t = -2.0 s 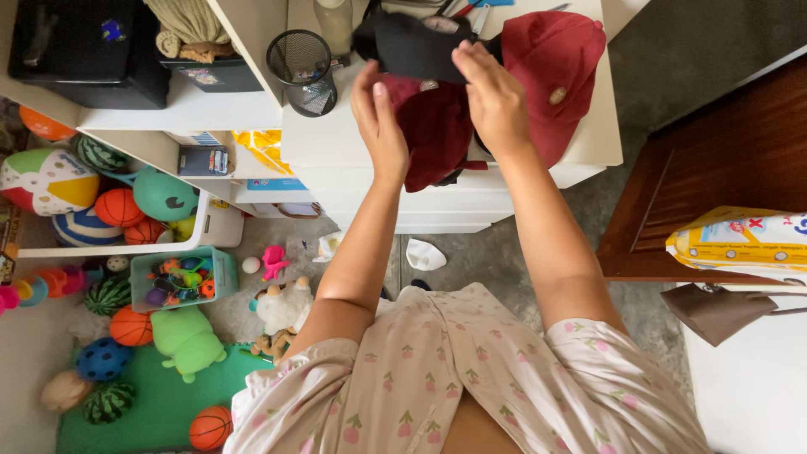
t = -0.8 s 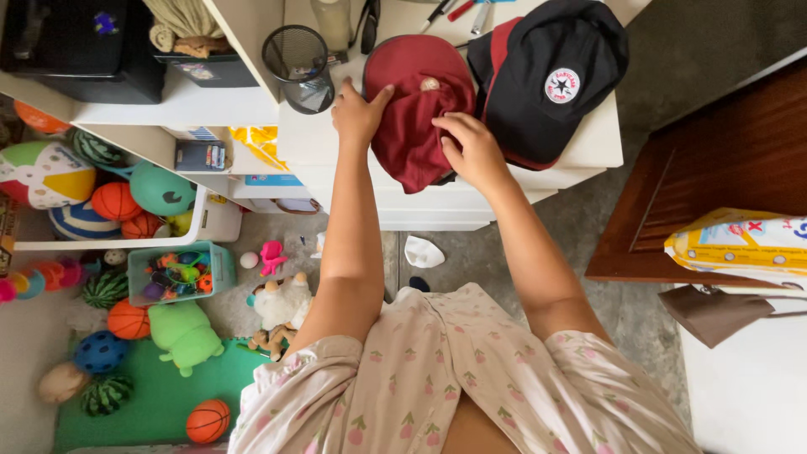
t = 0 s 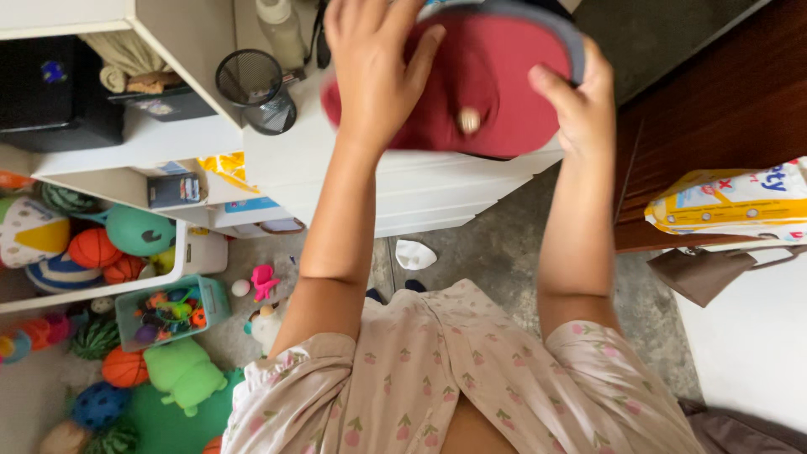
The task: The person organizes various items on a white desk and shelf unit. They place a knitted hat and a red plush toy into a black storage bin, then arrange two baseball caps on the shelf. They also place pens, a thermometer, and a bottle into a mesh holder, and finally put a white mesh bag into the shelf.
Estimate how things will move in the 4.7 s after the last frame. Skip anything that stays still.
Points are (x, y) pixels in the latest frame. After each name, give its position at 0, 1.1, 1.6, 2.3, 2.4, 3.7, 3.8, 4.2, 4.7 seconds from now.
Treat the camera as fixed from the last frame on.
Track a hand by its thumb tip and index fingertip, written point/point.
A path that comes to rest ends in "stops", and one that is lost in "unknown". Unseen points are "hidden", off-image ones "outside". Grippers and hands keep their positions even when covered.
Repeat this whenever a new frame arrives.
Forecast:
black baseball cap with round logo: hidden (481, 135) outside (187, 264) (172, 254) (113, 188) (127, 176) (118, 128) hidden
red baseball cap: (467, 88) (533, 50) (497, 39) (137, 161) (121, 153) (62, 102) (64, 98) (67, 64) hidden
red baseball cap: hidden (496, 143) (354, 199) (91, 302) (63, 292) hidden hidden hidden hidden
left hand: (437, 41)/(425, 5) (499, 41)/(470, 42) (435, 61)/(432, 37) (37, 201)/(81, 180) (1, 213)/(63, 187) (7, 172)/(18, 155) (7, 148)/(26, 129) (4, 113)/(20, 99) outside
right hand: (534, 71)/(548, 33) (585, 45)/(559, 47) (548, 57)/(553, 10) (200, 147)/(193, 140) (187, 135)/(184, 128) (142, 66)/(121, 67) (141, 81)/(107, 85) (179, 47)/(150, 29) outside

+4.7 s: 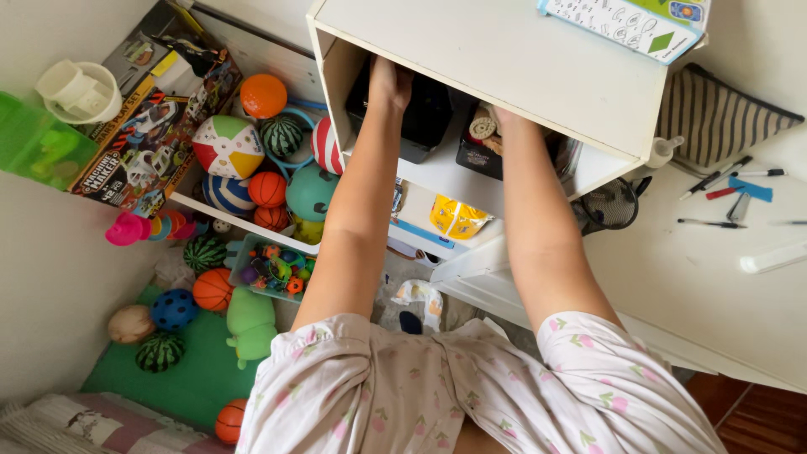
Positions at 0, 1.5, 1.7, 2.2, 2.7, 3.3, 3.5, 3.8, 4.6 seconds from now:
black sunglasses: (643, 185) (643, 185) (643, 185) (643, 185) (643, 185) (643, 185) (643, 185) (668, 179) (676, 196)
left hand: (389, 18)/(402, 14) (389, 55)/(386, 46) (367, 103)/(359, 92) (372, 127)/(340, 114) (416, 152)/(392, 132) (571, 240)/(567, 218) (590, 228)/(572, 200) (607, 225)/(571, 191) (594, 232)/(583, 190)
right hand: (543, 43)/(526, 28) (504, 10)/(493, 9) (501, 8)/(497, 4) (378, 113)/(367, 91) (451, 180)/(458, 163) (645, 210)/(672, 188) (635, 190)/(663, 176) (650, 204)/(671, 201) (677, 198)/(688, 188)

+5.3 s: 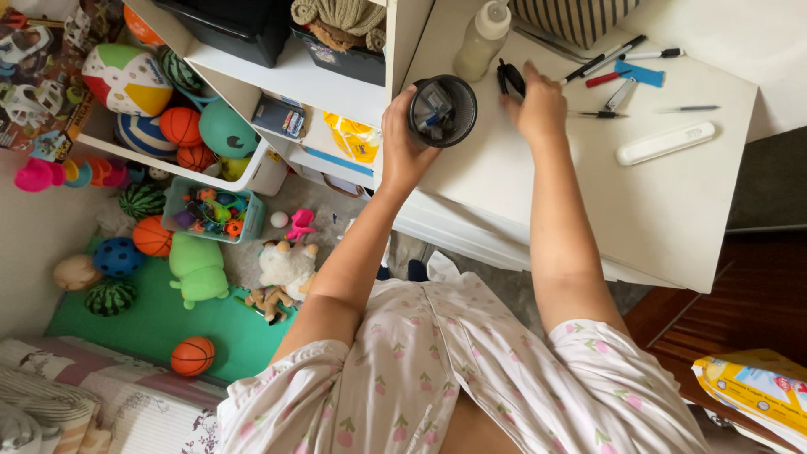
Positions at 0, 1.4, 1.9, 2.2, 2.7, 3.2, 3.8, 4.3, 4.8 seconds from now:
black mesh pen holder: (441, 111) (438, 105) (438, 105) (433, 106) (439, 102) (439, 103) (441, 98) (418, 106) (418, 106)
black sunglasses: (511, 82) (472, 105) (472, 90) stops
black ballpoint pen: (599, 115) (599, 115) (555, 101) (516, 105) (448, 110) hidden hidden hidden hidden
black marker with white cap: (583, 69) (583, 69) (583, 69) (583, 69) (583, 69) (583, 69) (558, 80) (529, 49) (465, 83)
left hand: (441, 141)/(411, 90) (453, 139)/(405, 87) (450, 138)/(410, 83) (451, 139)/(410, 86) (453, 142)/(416, 84) (459, 143)/(403, 83) (473, 136)/(399, 79) (470, 142)/(461, 120) (420, 148)/(396, 110)
right hand: (504, 98)/(526, 64) (475, 107)/(484, 63) (565, 108)/(566, 94) (461, 110)/(449, 105) (429, 125)/(437, 107) (540, 81)/(546, 57) (564, 88)/(556, 77) (511, 113)/(503, 111) (476, 76)/(469, 72)

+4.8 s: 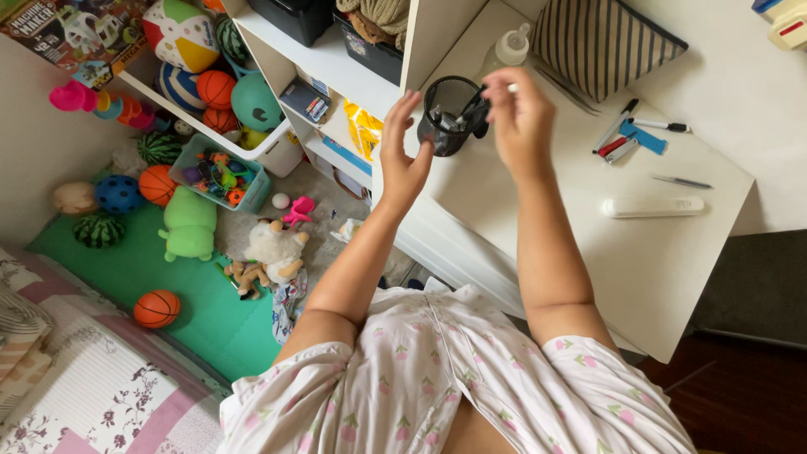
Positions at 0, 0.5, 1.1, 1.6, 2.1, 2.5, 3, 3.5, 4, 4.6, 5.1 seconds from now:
black marker with white cap: (485, 100) (466, 98) stops
grey pen with black cap: (615, 125) (615, 125) (587, 130) (565, 106) (436, 62) (330, 58) (413, 54) (356, 40) (456, 51) (426, 81) (426, 81)
small red stick: (612, 146) (612, 146) hidden hidden (478, 126) (387, 111) (426, 128) (441, 82) (436, 95) (431, 110) (431, 110)
silver nail clipper: (620, 153) (620, 153) (591, 158) (568, 162) (540, 102) (415, 89) hidden hidden hidden hidden hidden
long metal tweezers: (567, 92) (567, 92) (567, 92) (567, 92) (567, 92) (567, 92) (567, 92) (567, 92) (567, 92) (580, 83) (590, 77)
left hand: (429, 141)/(417, 98) (451, 149)/(436, 121) (539, 168)/(547, 152) (550, 140)/(561, 131) (464, 99)/(478, 83) (362, 82)/(373, 65) (417, 98)/(437, 105) (380, 79)/(395, 62) (421, 104)/(412, 67) (414, 107)/(413, 68) (413, 101)/(412, 63)
right hand: (491, 84)/(488, 82) (552, 103)/(561, 83) (572, 166)/(576, 155) (553, 157)/(560, 149) (532, 113)/(580, 74) (430, 107)/(425, 92) (422, 98)/(418, 83) (438, 63)/(442, 59) (446, 54)/(446, 49) (513, 74)/(526, 62) (612, 90)/(614, 90)

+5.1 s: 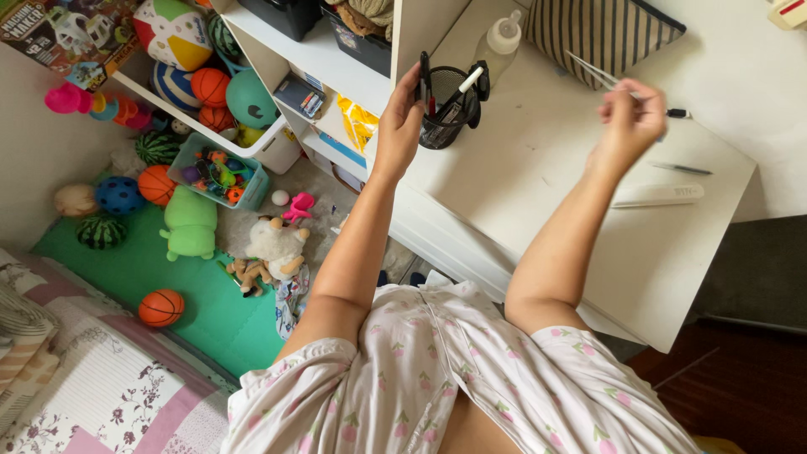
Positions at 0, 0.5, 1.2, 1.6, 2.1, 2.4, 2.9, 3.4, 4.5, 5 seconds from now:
flat blue plastic piece: (643, 130) (643, 130) (643, 130) (643, 130) (652, 151) (661, 123) (424, 83) (404, 90) (437, 90) (424, 100)
white marker with black cap: (675, 113) (675, 113) (675, 113) (675, 113) (667, 138) (674, 109) (436, 34) (414, 43) (468, 80) (467, 106)
thin grey pen: (682, 168) (682, 168) (682, 168) (671, 184) (689, 180) (708, 153) (469, 87) (440, 86) hidden hidden
left hand: (419, 103)/(418, 65) (424, 105)/(423, 68) (598, 146)/(601, 140) (645, 155)/(666, 136) (644, 149)/(656, 143) (659, 129)/(657, 114) (430, 77)/(418, 66) (405, 85)/(396, 74) (437, 88)/(439, 68) (453, 130)/(427, 70)
right hand: (619, 87)/(622, 87) (470, 58)/(476, 48) (644, 145)/(651, 138) (676, 192)/(682, 176) (684, 181)/(694, 174) (711, 142)/(723, 138) (496, 90)/(481, 82) (445, 69)/(440, 57) (462, 92)/(472, 74) (434, 126)/(478, 75)

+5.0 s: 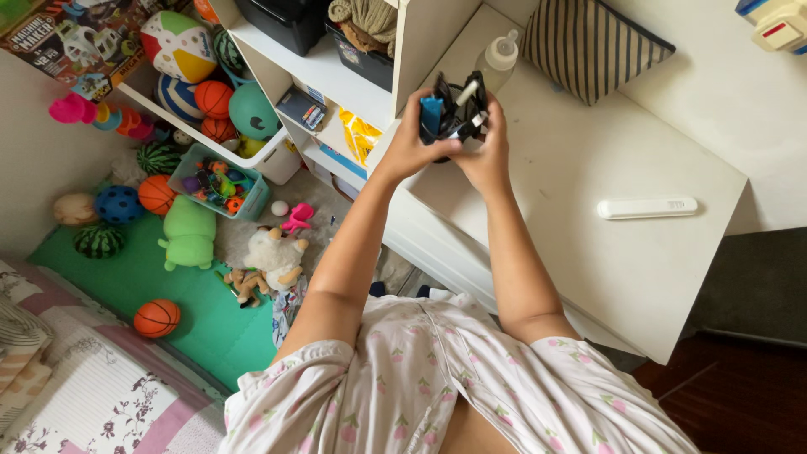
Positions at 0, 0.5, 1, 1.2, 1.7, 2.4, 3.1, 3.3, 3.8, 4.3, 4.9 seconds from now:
black mesh pen holder: (450, 122) (454, 120) (466, 119) (470, 120) (460, 118) (460, 127) (454, 132) (458, 131) (454, 114) (480, 86) (550, 31)
black sunglasses: (479, 101) (487, 116) (501, 125) (506, 125) (485, 140) (485, 140) (485, 140) (485, 140) (488, 121) (518, 84) (594, 29)
baby bottle: (497, 61) (497, 61) (497, 61) (497, 61) (497, 61) (497, 61) (497, 61) (497, 61) (497, 61) (574, 92) (616, 138)
white remote control: (647, 208) (647, 208) (628, 169) (627, 125) (497, 60) (533, 68) (471, 89) (456, 73) (470, 71) (501, 33) outside
black marker with white cap: (465, 93) (483, 105) (494, 111) (500, 112) hidden hidden hidden hidden (488, 109) (514, 74) (581, 13)
grey pen with black cap: (446, 86) (448, 78) (472, 68) (476, 68) hidden hidden hidden hidden hidden hidden hidden
flat blue plastic piece: (430, 116) (442, 108) (459, 100) (465, 99) (463, 93) (461, 89) hidden hidden hidden hidden hidden
white marker with black cap: (473, 122) (469, 129) (474, 125) (480, 125) (467, 108) (448, 82) (450, 81) (450, 79) (448, 76) hidden hidden
left hand: (458, 146)/(433, 86) (470, 147)/(428, 93) (480, 150)/(436, 87) (483, 152)/(445, 90) (478, 147)/(444, 94) (464, 110)/(460, 64) (435, 81)/(456, 57) (468, 121)/(445, 58) (470, 140)/(439, 79) (493, 102)/(461, 51) (562, 39)/(533, 9)
right hand: (439, 141)/(484, 92) (589, 169)/(622, 152) (631, 188)/(656, 173) (616, 132)/(627, 112) (490, 47)/(541, 15) (523, 80)/(526, 57) (457, 117)/(473, 82) (448, 102)/(467, 66) (526, 75)/(563, 32) (552, 102)/(594, 74) (654, 143)/(679, 116)

